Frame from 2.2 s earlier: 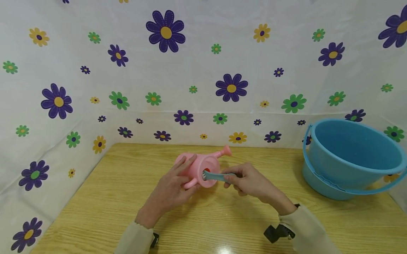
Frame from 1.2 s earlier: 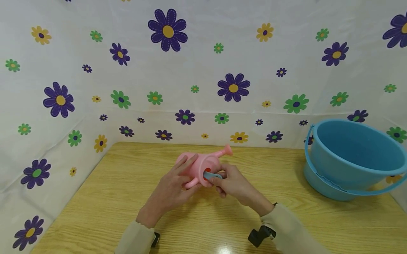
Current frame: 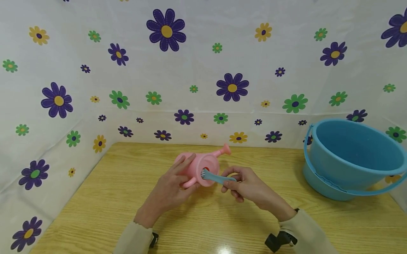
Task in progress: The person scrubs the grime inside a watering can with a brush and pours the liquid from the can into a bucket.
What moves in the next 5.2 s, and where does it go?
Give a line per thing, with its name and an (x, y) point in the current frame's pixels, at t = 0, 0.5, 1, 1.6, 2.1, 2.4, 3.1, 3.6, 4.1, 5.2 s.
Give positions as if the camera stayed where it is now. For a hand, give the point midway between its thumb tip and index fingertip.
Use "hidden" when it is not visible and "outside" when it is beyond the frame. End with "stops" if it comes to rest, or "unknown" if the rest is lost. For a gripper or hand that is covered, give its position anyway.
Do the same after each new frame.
right hand: (215, 177) (214, 177) (209, 176) (202, 175) (203, 176) (206, 176) (212, 174) (207, 175) (202, 174) (211, 176)

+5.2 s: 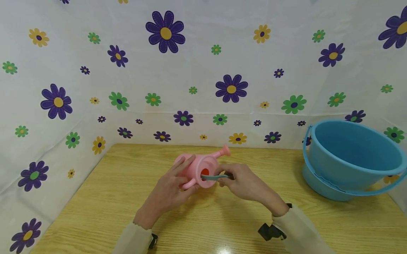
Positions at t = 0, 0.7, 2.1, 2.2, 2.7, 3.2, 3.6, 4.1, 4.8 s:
right hand: (210, 176) (206, 177) (203, 175) (203, 176) (205, 179) (205, 177) (201, 178) (202, 179) (205, 180)

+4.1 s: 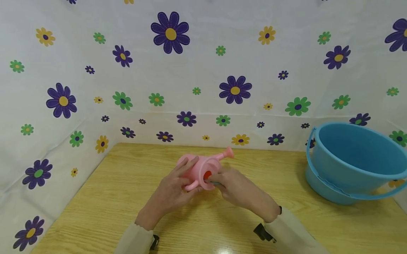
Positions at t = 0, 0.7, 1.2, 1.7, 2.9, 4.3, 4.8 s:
small blue brush: (214, 183) (216, 184) (214, 183) (210, 181) (217, 178) stops
right hand: (205, 180) (207, 181) (207, 181) (205, 180) (216, 181) (208, 177) (209, 174)

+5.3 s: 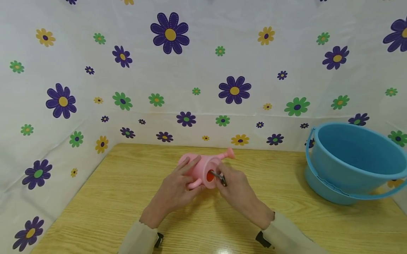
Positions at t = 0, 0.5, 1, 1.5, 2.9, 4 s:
small blue brush: (218, 176) (213, 173) (209, 171) (215, 176) (212, 175) (215, 173)

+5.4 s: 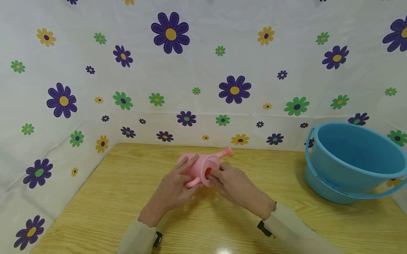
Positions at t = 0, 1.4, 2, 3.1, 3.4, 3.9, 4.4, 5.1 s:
right hand: (205, 176) (207, 175) (205, 174) (214, 173) (213, 173) (207, 173) stops

